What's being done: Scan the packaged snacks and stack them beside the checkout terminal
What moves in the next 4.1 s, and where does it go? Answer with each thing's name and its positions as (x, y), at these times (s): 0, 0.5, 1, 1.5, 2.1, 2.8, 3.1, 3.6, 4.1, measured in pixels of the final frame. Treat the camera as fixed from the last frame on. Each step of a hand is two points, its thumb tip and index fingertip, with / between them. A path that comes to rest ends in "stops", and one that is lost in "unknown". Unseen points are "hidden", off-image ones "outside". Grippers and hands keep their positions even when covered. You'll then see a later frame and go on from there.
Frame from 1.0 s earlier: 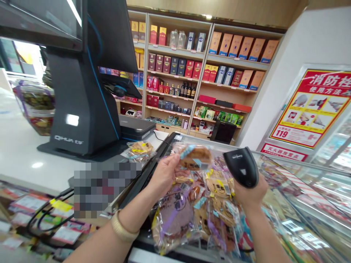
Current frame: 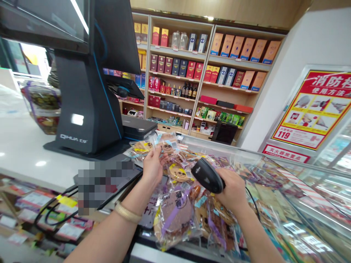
black handheld barcode scanner: (208, 176) (214, 173) (213, 157) (211, 168) (211, 168) (206, 171) stops
wrapped pastry with blue label: (166, 145) (145, 148) stops
wrapped pastry with yellow label: (179, 172) (179, 172) (179, 171) (181, 168) (175, 155) (171, 145) (168, 143) (172, 146) (165, 140)
left hand: (162, 145)/(160, 149) (149, 152)/(152, 148) (183, 178)/(181, 156) (182, 171)/(185, 162) (170, 146)/(168, 153) (163, 147)/(163, 146) (163, 151)/(165, 147) (167, 153)/(167, 155) (153, 145)/(164, 146)
right hand: (213, 180)/(210, 176) (215, 178)/(217, 173) (217, 167)/(216, 160) (209, 175)/(213, 170) (210, 175)/(213, 169) (205, 178)/(208, 170) stops

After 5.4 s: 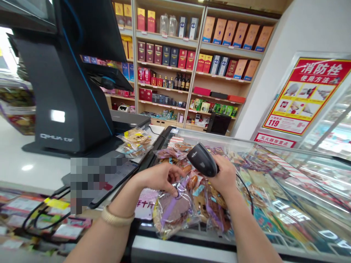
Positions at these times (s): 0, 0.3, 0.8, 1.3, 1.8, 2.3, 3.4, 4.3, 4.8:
black handheld barcode scanner: (202, 160) (205, 159) (205, 159) (195, 168) (193, 169) (196, 168) (196, 166) (200, 164) (200, 163)
wrapped pastry with purple label: (175, 204) (178, 181) (153, 142) (165, 146) (165, 148) (139, 138) (135, 134) stops
wrapped pastry with yellow label: hidden (170, 212) (170, 212) (170, 212) (170, 212) (170, 212) (170, 212) (177, 187) (175, 149)
left hand: (179, 198)/(188, 181) (179, 165)/(181, 154) (141, 138)/(158, 137) (150, 138)/(173, 142) (152, 140)/(174, 143) (134, 136)/(148, 132) (168, 149)/(163, 154) (179, 187)/(178, 179) (179, 156)/(172, 152)
right hand: (201, 167)/(204, 161) (203, 166)/(207, 160) (203, 166)/(207, 160) (198, 174)/(197, 168) (197, 174)/(196, 169) (200, 172)/(198, 168) (199, 172)/(198, 167) (201, 170)/(202, 164) (198, 169)/(202, 163)

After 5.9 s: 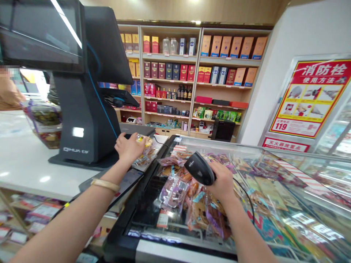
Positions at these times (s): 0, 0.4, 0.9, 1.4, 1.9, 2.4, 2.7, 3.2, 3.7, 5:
wrapped pastry with yellow label: (143, 142) (144, 144) (138, 142) (135, 139) (133, 139) (128, 141) (124, 145) stops
wrapped pastry with purple label: (170, 161) (170, 161) (170, 161) (170, 161) (170, 161) (170, 161) (170, 161) (170, 161) (173, 160) (166, 148)
left hand: (144, 138)/(136, 134) (153, 151)/(150, 142) (149, 157)/(152, 147) (145, 155)/(150, 141) (142, 145)/(133, 132) (139, 146)/(123, 137) (139, 158)/(128, 137) (150, 154)/(145, 140) (169, 158)/(161, 153) (161, 150)/(159, 140)

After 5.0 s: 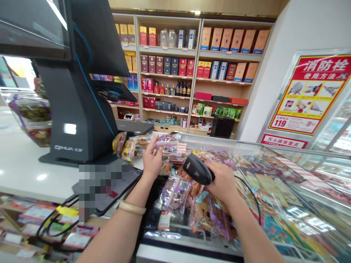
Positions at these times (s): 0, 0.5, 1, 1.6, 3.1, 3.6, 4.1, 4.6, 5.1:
wrapped pastry with purple label: (167, 145) (161, 149) (156, 151) (158, 154) (173, 144) (170, 153) (172, 146) (172, 142) (171, 142)

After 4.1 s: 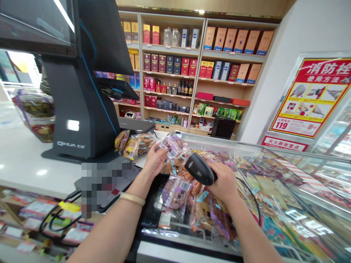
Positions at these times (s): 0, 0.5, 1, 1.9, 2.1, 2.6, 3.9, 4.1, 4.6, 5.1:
wrapped pastry with purple label: (173, 145) (174, 141) (173, 141) (148, 142) (147, 142) (149, 143) (148, 142) (148, 142) hidden hidden
wrapped pastry with blue label: (173, 166) (173, 166) (173, 166) (173, 166) (173, 166) (173, 166) (175, 146) (177, 148) (151, 138) (145, 142)
left hand: (168, 149)/(163, 142) (172, 149)/(165, 146) (172, 148)/(166, 146) (153, 145)/(152, 137) (154, 145)/(148, 135) (152, 148)/(151, 138) (176, 153)/(174, 146) (179, 154)/(177, 146) (148, 140)/(149, 139) (148, 142)/(148, 142)

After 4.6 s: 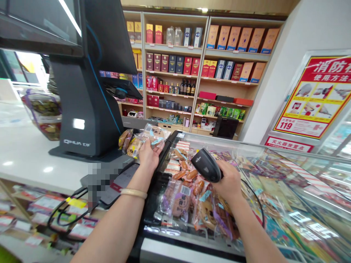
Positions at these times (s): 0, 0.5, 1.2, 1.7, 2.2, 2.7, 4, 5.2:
wrapped pastry with blue label: (154, 137) (148, 141) stops
wrapped pastry with purple label: (177, 200) (177, 200) (177, 200) (181, 149) (182, 152) (157, 159) (138, 170) (138, 170)
clear-wrapped brown snack: (180, 155) (180, 155) (180, 155) (180, 155) (180, 155) (180, 155) (181, 157) (173, 151)
left hand: (151, 139)/(152, 138) (151, 141)/(151, 141) (174, 200)/(179, 188) (181, 153)/(174, 152) (184, 156)/(179, 153) (154, 152)/(152, 148) (173, 167)/(182, 155) (163, 142)/(163, 144)

